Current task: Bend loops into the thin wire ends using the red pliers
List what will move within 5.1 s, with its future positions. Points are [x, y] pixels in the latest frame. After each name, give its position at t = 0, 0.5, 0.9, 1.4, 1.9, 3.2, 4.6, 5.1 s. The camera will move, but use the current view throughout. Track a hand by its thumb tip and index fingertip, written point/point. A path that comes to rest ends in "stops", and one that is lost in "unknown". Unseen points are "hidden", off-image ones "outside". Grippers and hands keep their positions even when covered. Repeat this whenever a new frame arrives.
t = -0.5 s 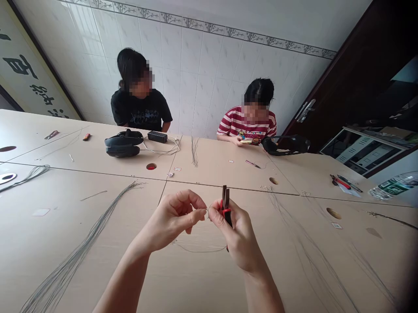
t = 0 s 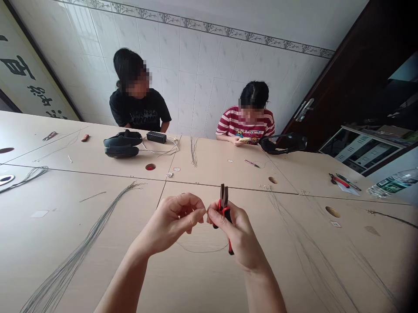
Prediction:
left hand: [202, 210]/[202, 219] [202, 207]/[200, 218] [200, 210]/[202, 212] [204, 211]/[202, 212] [203, 212]/[201, 217] [201, 205]/[200, 221] [198, 200]/[198, 220] [199, 201]/[199, 220]

